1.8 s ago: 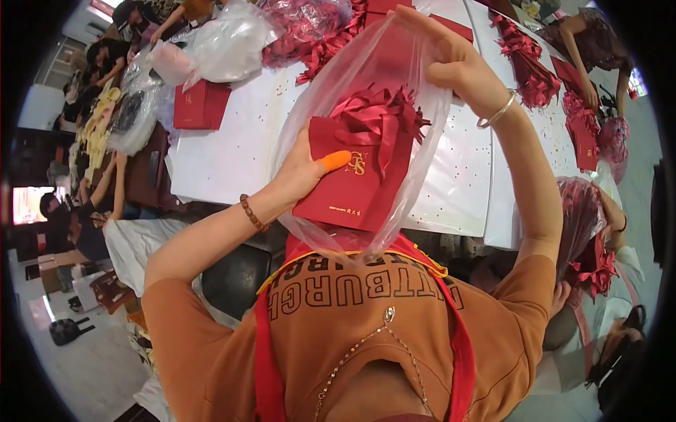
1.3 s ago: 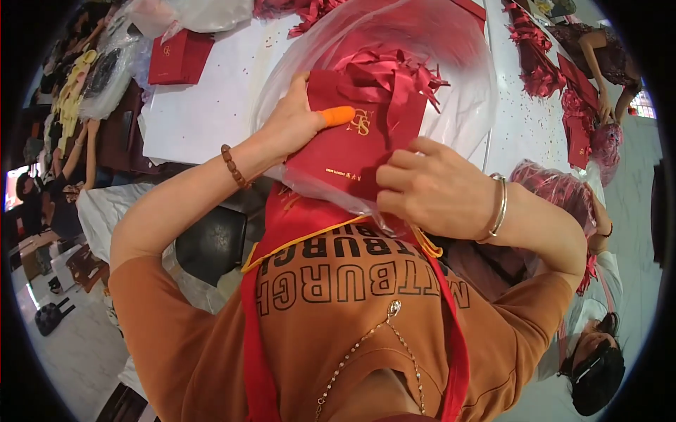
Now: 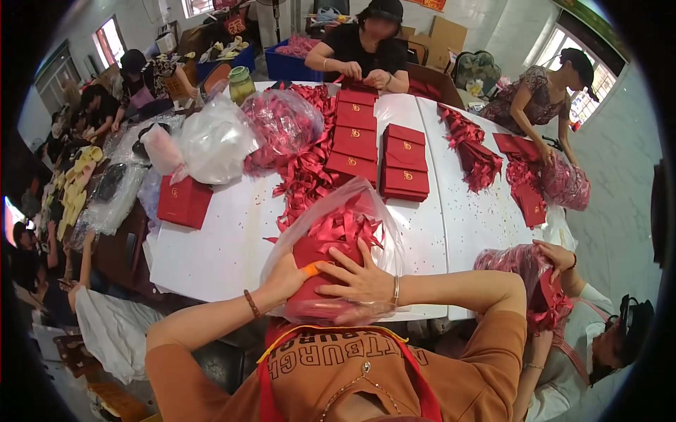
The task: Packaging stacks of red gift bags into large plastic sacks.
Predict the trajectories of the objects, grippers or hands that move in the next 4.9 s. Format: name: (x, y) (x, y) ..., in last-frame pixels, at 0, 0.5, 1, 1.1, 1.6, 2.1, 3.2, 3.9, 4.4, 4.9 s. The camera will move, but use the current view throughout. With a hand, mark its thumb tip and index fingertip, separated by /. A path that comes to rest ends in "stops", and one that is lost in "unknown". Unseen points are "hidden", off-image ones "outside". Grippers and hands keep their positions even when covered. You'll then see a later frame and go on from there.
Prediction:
large clear plastic sack: (349, 237) (354, 239) (361, 252) (363, 250) (363, 262) (371, 266) (365, 263) (359, 262) (358, 255) (356, 248)
stack of red gift bags: (330, 264) (332, 267) (335, 276) (336, 278) (344, 280) (355, 289) (341, 279) (327, 274) stops
stack of red gift bags: (185, 200) (185, 200) (185, 200) (185, 200) (185, 200) (190, 204) (191, 230) (226, 242) (226, 216) (229, 221)
left hand: (323, 265)/(317, 239) (312, 259)/(321, 248) (315, 256)/(310, 241) (315, 261)/(302, 240) (164, 199)/(151, 198) (181, 204)/(172, 195) (182, 233)/(185, 220) (220, 256)/(213, 221) (221, 237)/(208, 220) (229, 243)/(215, 230)
right hand: (341, 322)/(319, 289) (340, 321)/(314, 291) (347, 315)/(321, 288) (348, 317)/(321, 292) (361, 319)/(337, 298) (366, 328)/(344, 305) (349, 325)/(334, 299) (341, 320)/(322, 295) unknown

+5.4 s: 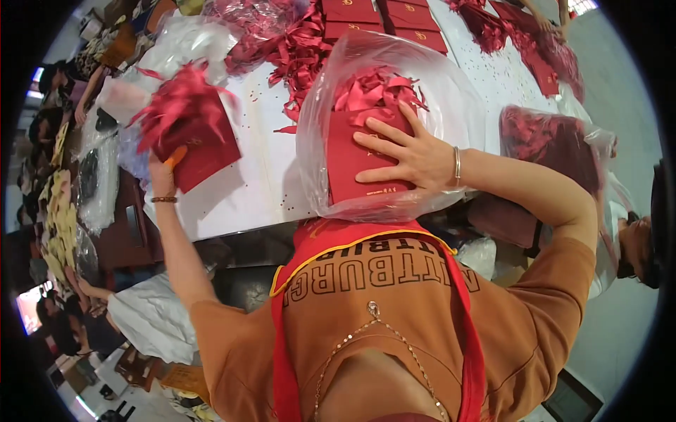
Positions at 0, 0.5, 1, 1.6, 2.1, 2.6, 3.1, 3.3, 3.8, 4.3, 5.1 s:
large clear plastic sack: (389, 111) (383, 111) (382, 104) (378, 129) (378, 129) (378, 129) (378, 129) (378, 129) (378, 129) (387, 115) (393, 111)
stack of red gift bags: (370, 148) (376, 144) (372, 142) (384, 144) (384, 144) (384, 144) (384, 144) (384, 144) (384, 144) (375, 142) (378, 133)
stack of red gift bags: (195, 135) (197, 129) (213, 100) (223, 42) (214, 30) (203, 2) outside outside (233, 48) (181, 191) (269, 168)
left hand: (181, 148)/(169, 129) (182, 136)/(170, 109) (197, 114)/(185, 87) (206, 58)/(212, 7) (192, 25)/outside (168, 12)/outside (75, 87)/outside unknown
right hand: (395, 204)/(361, 177) (402, 209)/(369, 177) (394, 189)/(375, 153) (263, 99)/outside (237, 30)/outside unknown

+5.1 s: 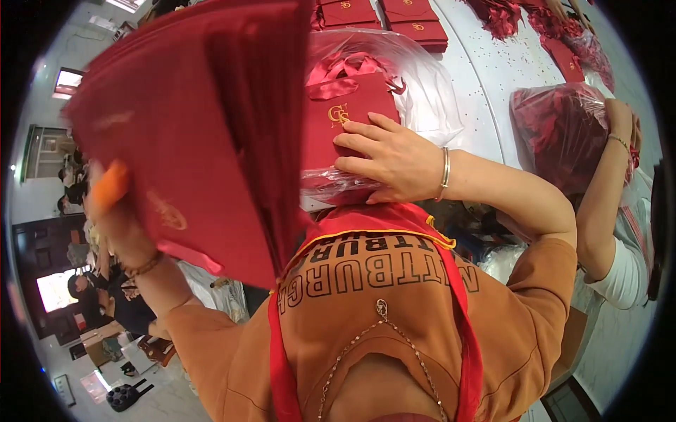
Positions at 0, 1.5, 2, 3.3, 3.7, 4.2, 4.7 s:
large clear plastic sack: (380, 100) (389, 118) (395, 107) (355, 44) (403, 63) (385, 58) (358, 75)
stack of red gift bags: (346, 118) (374, 102) stops
stack of red gift bags: (201, 142) (335, 114) (331, 118) (345, 116) (355, 117) stops
left hand: (109, 178)/(110, 143) (294, 95)/(311, 98) (304, 102)/(313, 102) (335, 105)/(328, 92) (338, 97)/(331, 83) (335, 100)/(324, 83) (336, 99)/(325, 90)
right hand: (375, 196)/(343, 164) (392, 217)/(400, 211) (382, 249)/(389, 236) (403, 126)/(365, 62) (455, 109)/(437, 104) (388, 118)/(412, 52) (381, 46)/(362, 86)

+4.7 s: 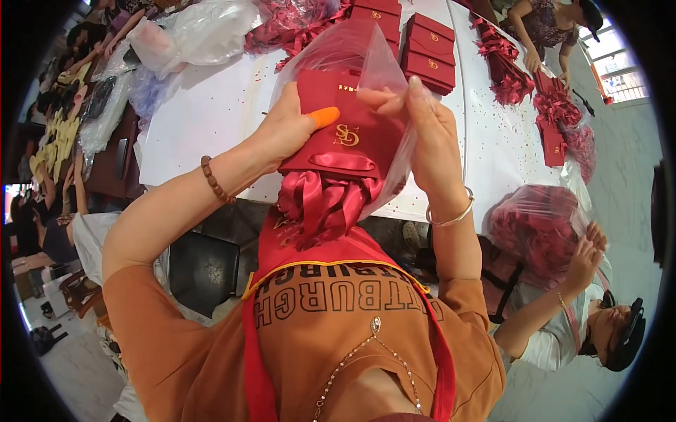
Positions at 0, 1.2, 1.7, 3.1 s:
large clear plastic sack: (364, 90) (315, 126) (324, 149) (321, 147)
stack of red gift bags: (343, 129) (318, 139) (320, 143) (311, 162)
left hand: (337, 107)/(327, 92) (268, 204)/(267, 196) (274, 237)/(275, 231) (259, 98)/(265, 65)
right hand: (417, 83)/(376, 110) (328, 91)/(343, 121) (328, 89)/(341, 123) (314, 131)/(324, 148)

